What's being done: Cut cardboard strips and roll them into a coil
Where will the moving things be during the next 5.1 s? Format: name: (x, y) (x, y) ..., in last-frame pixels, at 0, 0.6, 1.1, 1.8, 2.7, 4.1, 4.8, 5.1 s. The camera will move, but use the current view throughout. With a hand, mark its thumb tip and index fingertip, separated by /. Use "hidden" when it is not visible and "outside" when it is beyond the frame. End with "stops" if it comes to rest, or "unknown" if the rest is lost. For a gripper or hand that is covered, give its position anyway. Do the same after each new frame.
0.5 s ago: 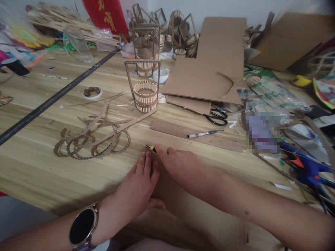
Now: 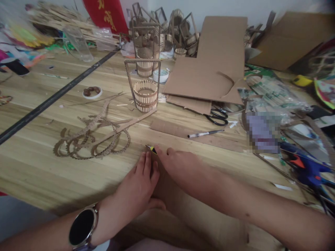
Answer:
black and yellow utility knife: (153, 149) (153, 148) (152, 149) (240, 159) (254, 170) stops
printed cardboard piece with trimmed corners: (196, 209) (196, 210) (195, 208) (197, 200) (191, 203) (190, 170) stops
left hand: (159, 207)/(155, 162) (159, 206)/(154, 162) (159, 205)/(155, 161) (170, 184)/(173, 159) (170, 189)/(167, 172) (175, 182)/(167, 178) (176, 197)/(182, 161) (177, 192)/(183, 161)
right hand: (170, 164)/(156, 147) (170, 162)/(155, 147) (170, 161)/(159, 156) (242, 167)/(236, 152) (215, 196)/(213, 185) (215, 192)/(209, 191) (209, 188)/(201, 169) (209, 189)/(201, 169)

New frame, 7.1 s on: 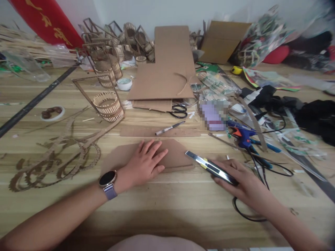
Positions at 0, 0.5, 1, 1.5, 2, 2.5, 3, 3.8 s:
black and yellow utility knife: (215, 169) (212, 171) (214, 177) (214, 178) (214, 174) (213, 177) (209, 177) (205, 181)
left hand: (163, 166)/(166, 151) (163, 178)/(175, 171) unknown
right hand: (217, 177)/(209, 162) (220, 176)/(207, 163) (222, 185)/(208, 169) (219, 185)/(207, 171) (218, 180)/(208, 167) (215, 183)/(207, 169) (212, 183)/(205, 169) (207, 185)/(201, 170)

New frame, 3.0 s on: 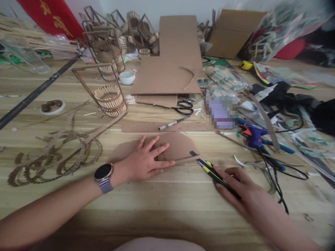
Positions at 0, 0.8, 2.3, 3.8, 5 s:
black and yellow utility knife: (217, 178) (213, 182) (209, 177) (209, 164) (207, 169)
printed cardboard piece with trimmed corners: (155, 152) (156, 152) (160, 156) (161, 161) (161, 162)
left hand: (162, 170)/(174, 164) (163, 169)/(175, 164) (163, 172)/(174, 164) (166, 181)/(177, 168) (167, 182)/(177, 169)
right hand: (219, 185)/(211, 169) (215, 187)/(208, 170) (213, 181)/(206, 166) (213, 170)/(206, 157) (212, 176)/(204, 163)

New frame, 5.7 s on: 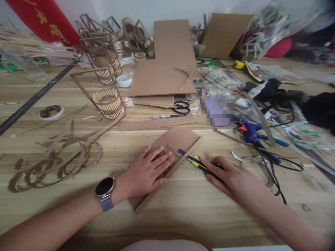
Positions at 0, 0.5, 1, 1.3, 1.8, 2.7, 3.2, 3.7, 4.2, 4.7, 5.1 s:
black and yellow utility knife: (204, 168) (206, 178) (203, 174) (204, 175) (200, 180) (202, 175) (199, 180) (195, 186) (192, 194) (190, 197) (187, 201)
left hand: (168, 181)/(175, 159) (168, 182)/(174, 159) (165, 186)/(192, 156) unknown
right hand: (212, 174)/(203, 162) (214, 181)/(203, 169) (207, 177)/(198, 165) (208, 178)/(199, 166) (205, 184)/(196, 172) (206, 176)/(196, 165) (205, 185)/(196, 172) (202, 187)/(192, 174) (202, 198)/(191, 186) (196, 199)/(186, 185) (192, 204)/(183, 189)

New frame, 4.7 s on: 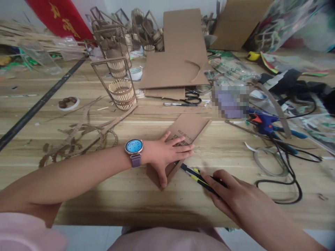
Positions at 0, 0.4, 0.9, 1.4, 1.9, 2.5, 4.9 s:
black and yellow utility knife: (203, 182) (200, 185) (199, 190) (197, 193) (195, 193) (188, 200) (240, 150)
printed cardboard piece with trimmed corners: (176, 147) (175, 146) (175, 146) (174, 146) (175, 146) (175, 145) (167, 136)
left hand: (165, 186)/(194, 153) (164, 186)/(194, 154) (164, 186)/(194, 153) (183, 171)/(194, 155) (179, 165)/(194, 154) (180, 164)/(193, 154) (161, 144)/(160, 144)
right hand: (210, 183)/(199, 172) (206, 187)/(196, 175) (205, 190)/(194, 178) (206, 194)/(194, 183) (203, 194)/(191, 183) (201, 204)/(185, 189) (234, 136)/(233, 135)

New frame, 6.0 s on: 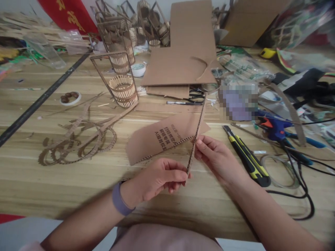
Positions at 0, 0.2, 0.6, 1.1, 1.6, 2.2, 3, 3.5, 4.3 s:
thin straight corrugated cardboard strip: (196, 137) (183, 130) (168, 102) (182, 92) (187, 103) (190, 97) (190, 111) (194, 110) (221, 89)
left hand: (191, 177)/(189, 180) (186, 171)/(184, 172) (181, 161)/(179, 161) (185, 168)/(181, 169) (185, 170)/(181, 172) (185, 172)/(182, 174) (182, 173)/(185, 170) (179, 170)/(183, 170) (174, 166)/(181, 144)
right hand: (194, 140)/(195, 147) (189, 148)/(189, 148) (183, 164)/(179, 168) (187, 170)/(188, 175) (189, 171)/(189, 176) (188, 173)/(189, 176) (184, 169)/(187, 172) (182, 168)/(185, 171) (182, 165)/(184, 170)

